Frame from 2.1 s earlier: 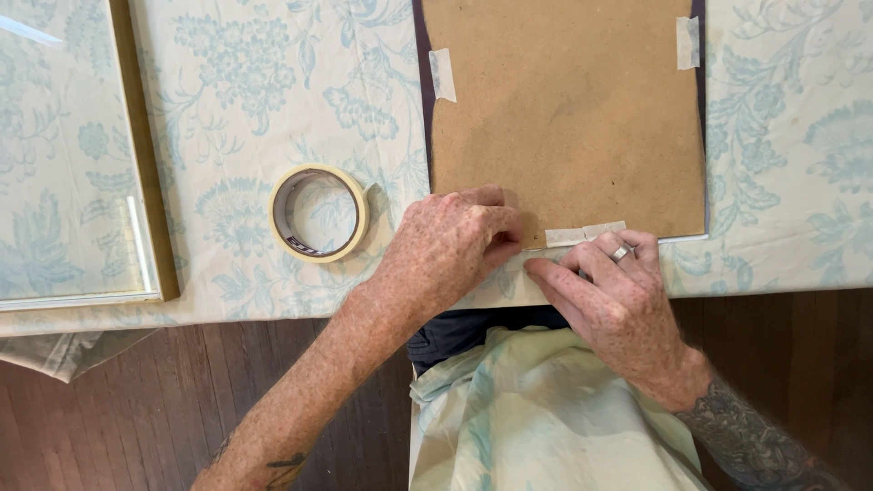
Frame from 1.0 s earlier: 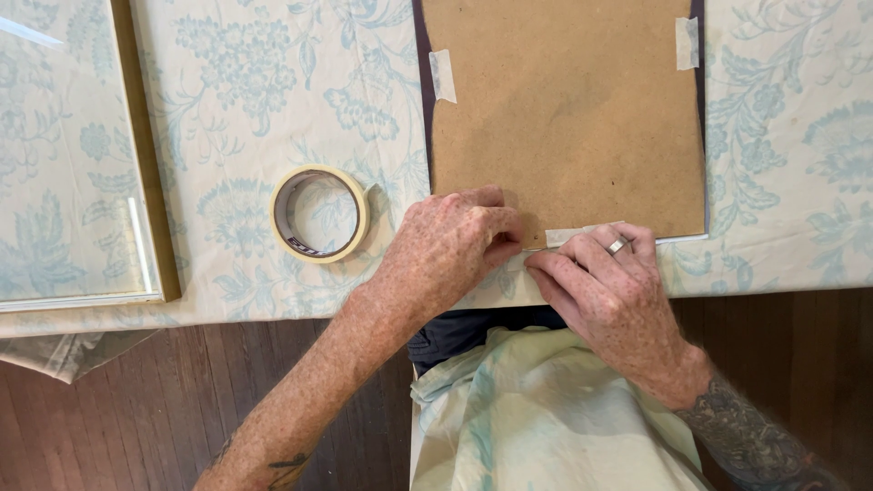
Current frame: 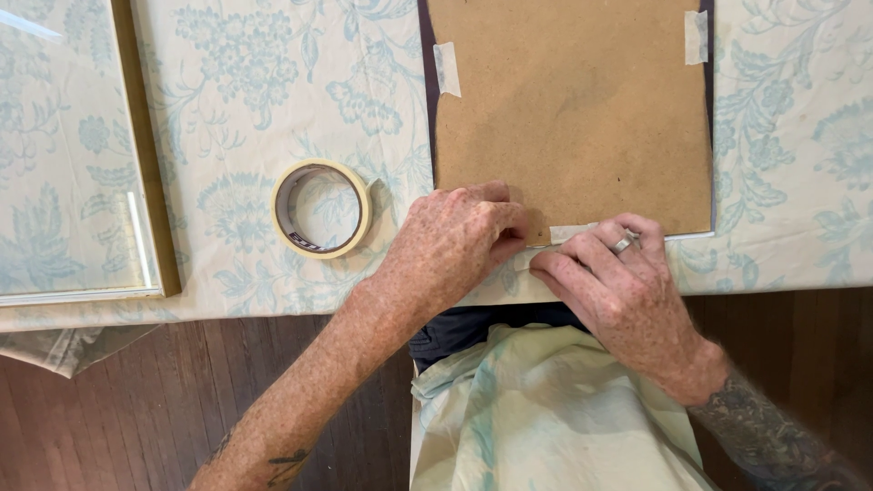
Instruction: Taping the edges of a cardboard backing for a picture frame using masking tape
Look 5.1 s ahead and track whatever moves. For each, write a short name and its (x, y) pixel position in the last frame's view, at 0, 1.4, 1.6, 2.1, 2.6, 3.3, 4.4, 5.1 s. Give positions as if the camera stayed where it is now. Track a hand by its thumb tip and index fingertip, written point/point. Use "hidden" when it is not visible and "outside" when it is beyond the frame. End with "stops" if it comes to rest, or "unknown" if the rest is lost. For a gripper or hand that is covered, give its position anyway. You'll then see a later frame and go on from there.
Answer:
short strip of masking tape: (524, 259) (534, 252) (532, 252) (536, 246) (542, 243) (542, 255) stops
left hand: (526, 236)/(525, 237) (528, 239)/(527, 238) (528, 237)/(529, 238) (524, 252)/(515, 236) (516, 240)/(518, 238) (530, 291)/(526, 238) (535, 255)/(516, 249) (508, 254)/(520, 249)
right hand: (539, 257)/(539, 263) (540, 247)/(550, 235) (540, 244)/(550, 235) (539, 237)/(550, 232) (552, 239)/(552, 222) (566, 265)/(561, 263) (559, 260)/(561, 238) (547, 247)/(553, 241)

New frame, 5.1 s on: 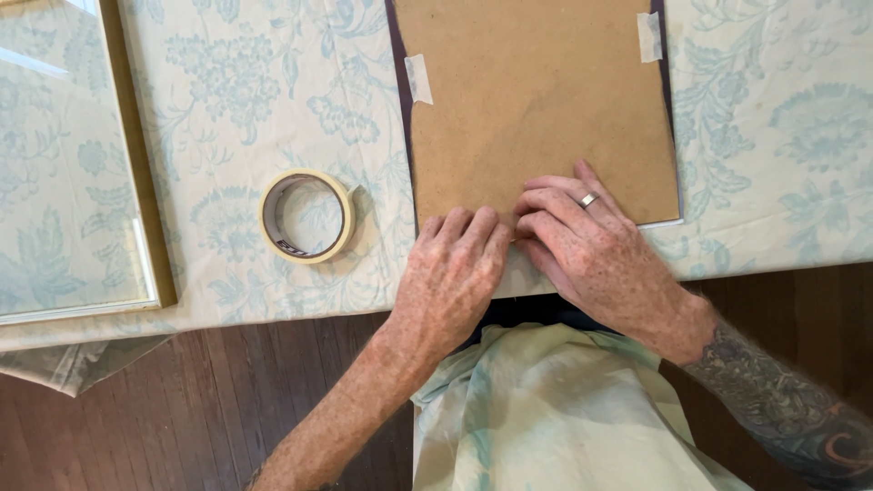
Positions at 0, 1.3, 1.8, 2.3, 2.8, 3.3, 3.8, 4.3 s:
left hand: (485, 247)/(495, 242) (504, 229)/(487, 232) (501, 231)/(485, 233) (500, 230)/(485, 232) (501, 223)/(488, 219) (493, 222)/(491, 224) (494, 225)/(491, 224) (504, 227)/(498, 231)
right hand: (518, 237)/(524, 231) (511, 237)/(525, 227) (517, 251)/(526, 226) (518, 232)/(536, 212) stops

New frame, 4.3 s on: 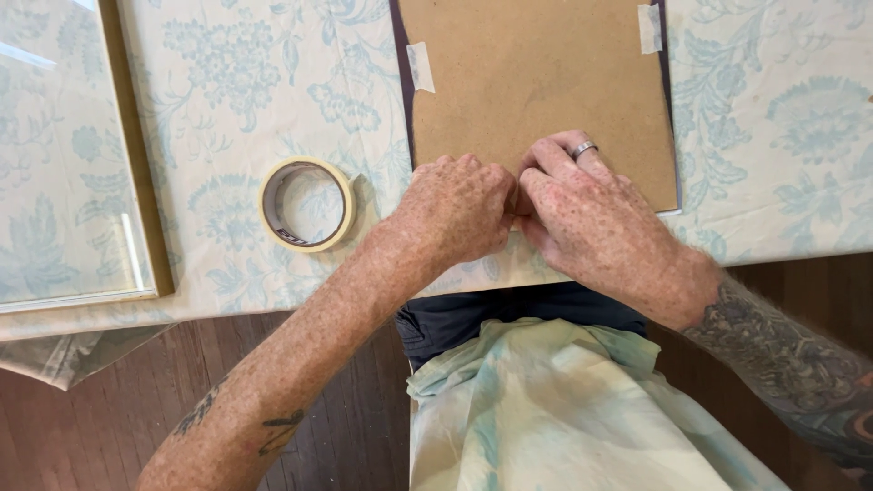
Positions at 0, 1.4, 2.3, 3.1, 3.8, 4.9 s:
roll of masking tape: (307, 203) (307, 203) (307, 203) (307, 203) (307, 203) (331, 227)
short strip of masking tape: hidden (508, 222) (507, 221) (530, 214) stops
left hand: (506, 217)/(500, 222) (485, 211)/(463, 208) (489, 211)/(466, 207) (498, 199)/(478, 212) (371, 240)/(348, 197) (378, 233)/(385, 205)
right hand: (529, 220)/(539, 206) (541, 252)/(543, 247) (521, 238)/(526, 242) (636, 232)/(636, 215) (605, 225)/(609, 188) (405, 217)/(381, 189)

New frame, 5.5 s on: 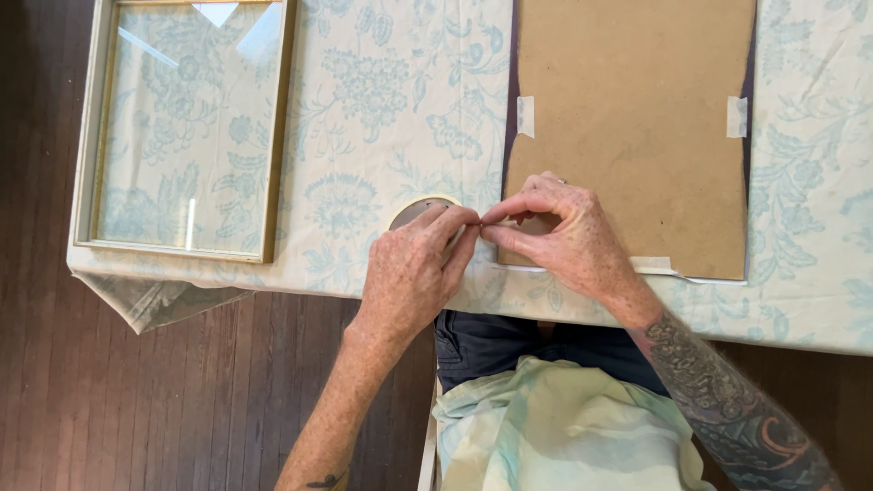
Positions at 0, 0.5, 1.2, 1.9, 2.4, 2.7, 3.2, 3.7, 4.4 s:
roll of masking tape: (427, 232) (447, 239) (388, 209) stops
short strip of masking tape: (480, 228) (474, 232) (686, 350) (747, 287) (690, 300) (684, 289) (695, 278) stops
left hand: (471, 226)/(482, 225) (471, 224)/(478, 228) (458, 220)/(448, 181) (686, 264)/(684, 274) (674, 258)/(680, 266) (671, 249)/(685, 249) (666, 254)/(681, 253) (666, 247)/(680, 250) (661, 248)/(676, 250)
right hand: (481, 234)/(482, 218) (475, 231)/(475, 222) (685, 352)/(697, 345) (753, 302)/(768, 286) (691, 311)/(690, 297) (694, 302)/(685, 289) (697, 290)/(681, 278) (692, 288)/(676, 276) (705, 289)/(675, 277)

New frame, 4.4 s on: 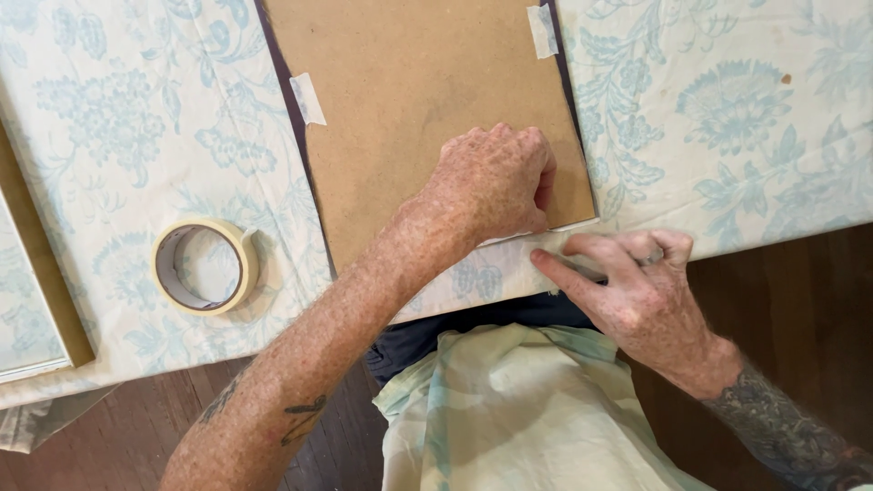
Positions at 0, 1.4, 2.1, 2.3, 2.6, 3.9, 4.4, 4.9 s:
left hand: (521, 214)/(536, 212) (529, 218)/(540, 216) (529, 223)/(540, 214) (527, 220)/(541, 214) (546, 219)/(542, 223) (543, 223)/(539, 217) (528, 218)/(545, 199) (526, 235)/(536, 218)
right hand: (565, 256)/(532, 252) (576, 239)/(534, 242) (573, 239)/(534, 238) (572, 241)/(536, 238) (573, 246)/(540, 240) (568, 249)/(549, 224) (555, 231)/(556, 208) (594, 231)/(567, 202)

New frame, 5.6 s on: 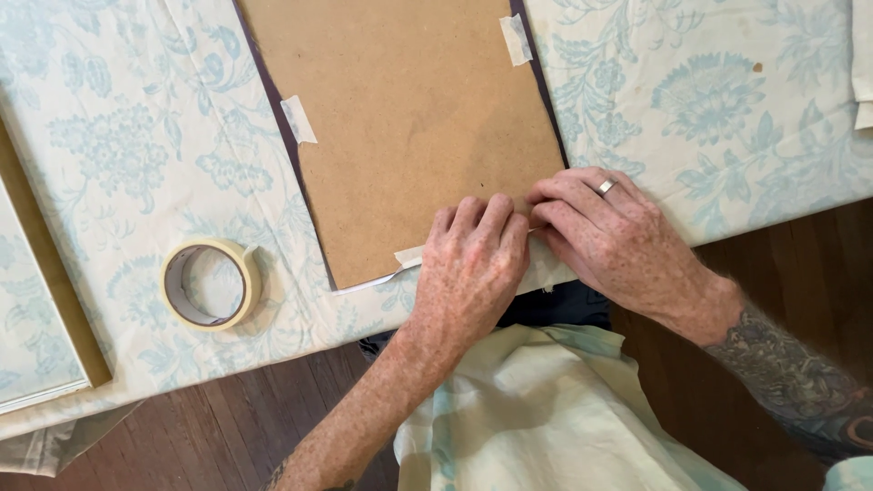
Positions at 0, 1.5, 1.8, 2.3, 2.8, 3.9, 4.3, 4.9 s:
short strip of masking tape: (535, 230) (530, 223) (511, 229) (519, 228) (519, 223) stops
left hand: (512, 225)/(509, 237) (510, 219)/(518, 212) (483, 219)/(506, 219) (510, 249)/(507, 214) (508, 220)/(504, 213) (496, 213)/(500, 219) (503, 216)/(496, 211) (499, 215)/(502, 212)
right hand: (538, 218)/(536, 207) (534, 238)/(531, 205) (516, 219)/(527, 209) (528, 239)/(532, 210) (526, 224)/(537, 211) (528, 218)/(546, 211) (525, 218)/(548, 211) (526, 218)/(558, 213)

